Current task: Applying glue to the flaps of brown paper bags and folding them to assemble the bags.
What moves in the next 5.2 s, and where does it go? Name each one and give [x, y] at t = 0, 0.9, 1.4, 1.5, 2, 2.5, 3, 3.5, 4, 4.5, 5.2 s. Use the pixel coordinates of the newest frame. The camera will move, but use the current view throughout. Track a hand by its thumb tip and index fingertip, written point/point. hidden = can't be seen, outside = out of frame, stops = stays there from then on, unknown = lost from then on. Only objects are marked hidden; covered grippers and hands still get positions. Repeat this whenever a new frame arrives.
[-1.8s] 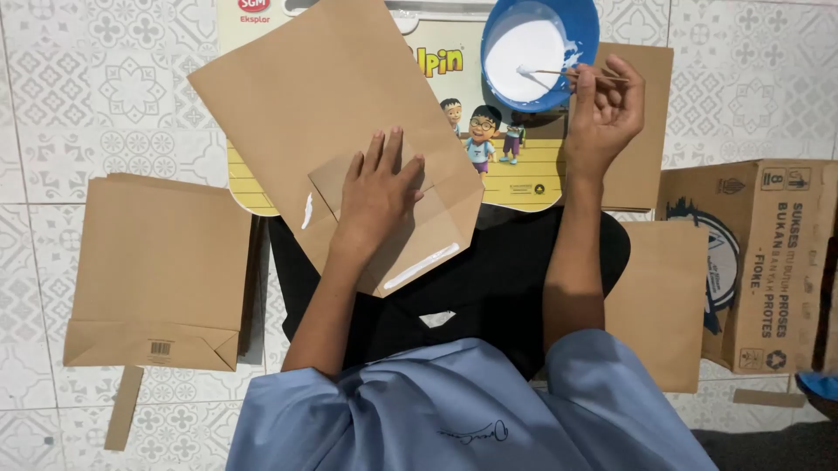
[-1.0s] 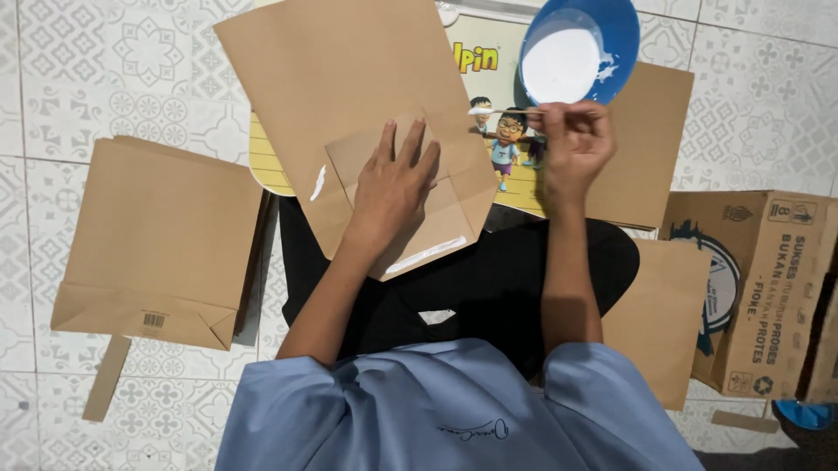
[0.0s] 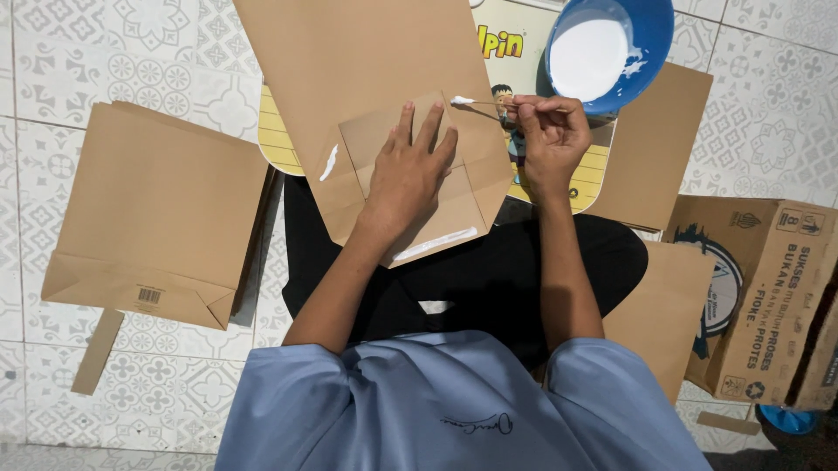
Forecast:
brown paper bag with glued bottom flaps: [380, 102] [377, 100] [375, 97] [375, 97] [372, 98] [369, 96] [366, 95] [364, 94] [362, 92] [357, 92] [355, 95]
thin wooden glue applicator stick: [508, 103] [507, 104] [507, 105] [507, 105] [507, 106] [509, 107] [510, 108] [513, 110] [518, 112] [519, 105] [476, 84]
left hand: [440, 169]/[451, 132] [443, 167]/[451, 131] [441, 166]/[449, 131] [441, 166]/[449, 130] [438, 165]/[446, 128] [435, 163]/[444, 126] [433, 160]/[441, 124] [432, 158]/[439, 122] [429, 158]/[437, 122] [424, 159]/[432, 122] [423, 161]/[427, 119]
right hand: [526, 104]/[541, 105] [525, 104]/[539, 106] [525, 105]/[540, 108] [525, 105]/[539, 108] [525, 106]/[540, 110] [525, 106]/[538, 110] [527, 107]/[539, 109] [529, 107]/[541, 109] [535, 107]/[547, 108] [541, 101]/[555, 99] [492, 78]/[507, 68]

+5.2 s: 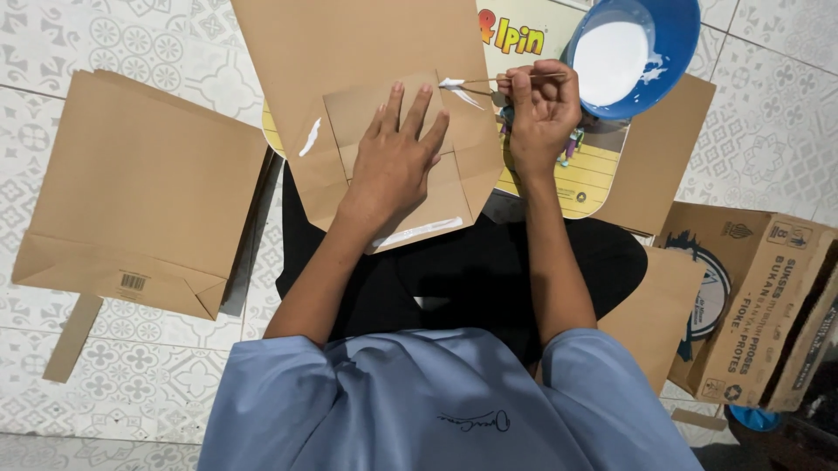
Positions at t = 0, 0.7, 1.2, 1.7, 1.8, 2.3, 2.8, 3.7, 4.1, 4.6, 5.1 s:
brown paper bag with glued bottom flaps: [368, 81] [369, 80] [369, 77] [369, 73] [368, 73] [381, 50] [398, 20] [407, 19] [413, 25] [411, 31] [407, 35]
thin wooden glue applicator stick: [499, 80] [506, 87] [520, 95] [559, 103] [586, 102] [664, 93] [671, 96] [661, 120] [593, 134] [580, 134] [575, 137]
left hand: [434, 154]/[440, 112] [434, 152]/[439, 111] [431, 151]/[440, 109] [431, 146]/[440, 107] [431, 146]/[441, 107] [443, 129]/[453, 90] [464, 98]/[475, 58] [515, 166]/[511, 105] [517, 161]/[513, 93] [506, 155]/[507, 92] [502, 158]/[506, 91]
right hand: [517, 76]/[532, 66] [521, 85]/[538, 72] [536, 93]/[551, 83] [576, 103]/[597, 93] [609, 105]/[629, 94] [684, 97]/[712, 89] [683, 98]/[714, 87] [673, 122]/[696, 118] [612, 134]/[631, 122] [595, 133]/[617, 118] [590, 134]/[613, 117]

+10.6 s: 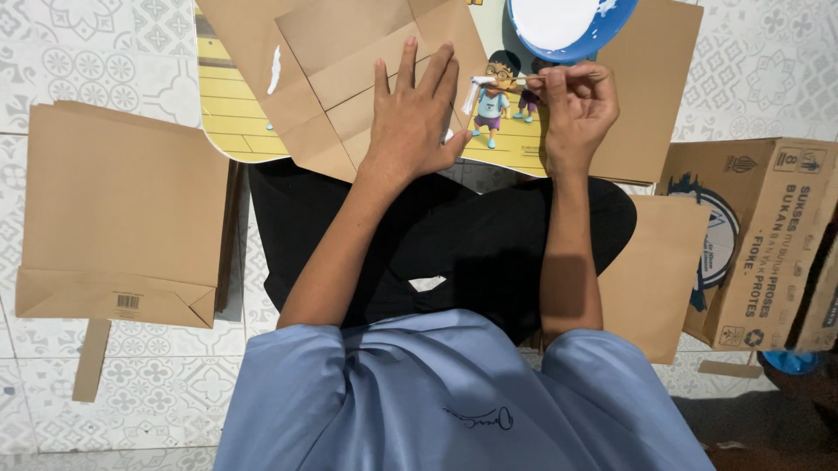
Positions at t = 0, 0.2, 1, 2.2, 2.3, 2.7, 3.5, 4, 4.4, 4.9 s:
brown paper bag with glued bottom flaps: [330, 26] [331, 24] [342, 2] outside outside [337, 17] [329, 33] [347, 51] stops
thin wooden glue applicator stick: [528, 80] [522, 91] [614, 41] [621, 39] [627, 38] [617, 38] [565, 58] [383, 135] stops
left hand: [460, 133]/[449, 59] [459, 132]/[450, 58] [479, 126]/[465, 53] [499, 121]/[471, 44] [502, 130]/[467, 46] [335, 153]/[324, 136] [356, 154]/[309, 112] [360, 151]/[311, 111] stops
right hand: [554, 75]/[566, 71] [543, 82]/[560, 76] [627, 42]/[648, 40] [634, 46]/[676, 21] [645, 46]/[681, 29] [643, 47]/[664, 43] [591, 64]/[618, 55] [402, 133]/[420, 125] [398, 132]/[417, 124] [392, 135]/[409, 127]

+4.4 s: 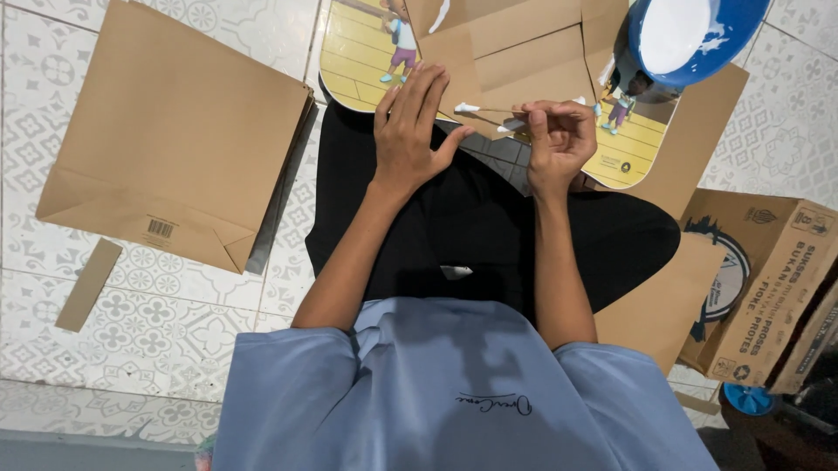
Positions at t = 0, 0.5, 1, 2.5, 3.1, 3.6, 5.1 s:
thin wooden glue applicator stick: [516, 113] [511, 113] [509, 113] [520, 117] [537, 130] [522, 109] hidden
right hand: [534, 113]/[556, 110] [528, 115]/[550, 111] [527, 116]/[548, 111] [535, 120]/[555, 119] [555, 130]/[572, 133] [544, 109]/[561, 108] [750, 105]/[764, 108]

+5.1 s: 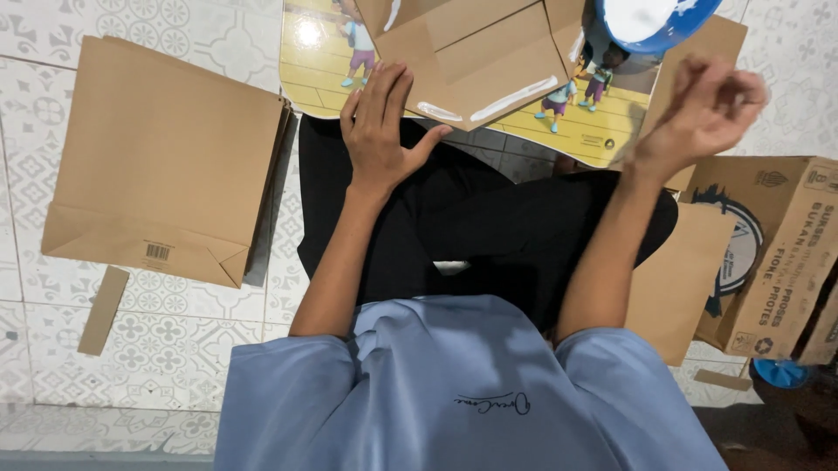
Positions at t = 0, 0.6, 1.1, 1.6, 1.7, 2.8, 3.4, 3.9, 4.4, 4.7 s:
brown paper bag with glued bottom flaps: [461, 20] outside outside outside outside outside outside outside outside outside
left hand: [453, 124]/[408, 68] [442, 135]/[399, 75] [388, 83]/[370, 49] [371, 44]/[368, 14] [372, 44]/[369, 18] [365, 37]/[361, 16] [372, 33]/[362, 16] [426, 54]/[417, 40] [370, 30]/[362, 16] [462, 36]/[462, 34]
right hand: [711, 72]/[728, 74] outside outside [419, 64]/[420, 56] [395, 49]/[392, 36] [390, 44]/[368, 16] [455, 80]/[423, 61] [486, 56]/[444, 43] [534, 22]/[509, 0] [521, 25]/[517, 8]

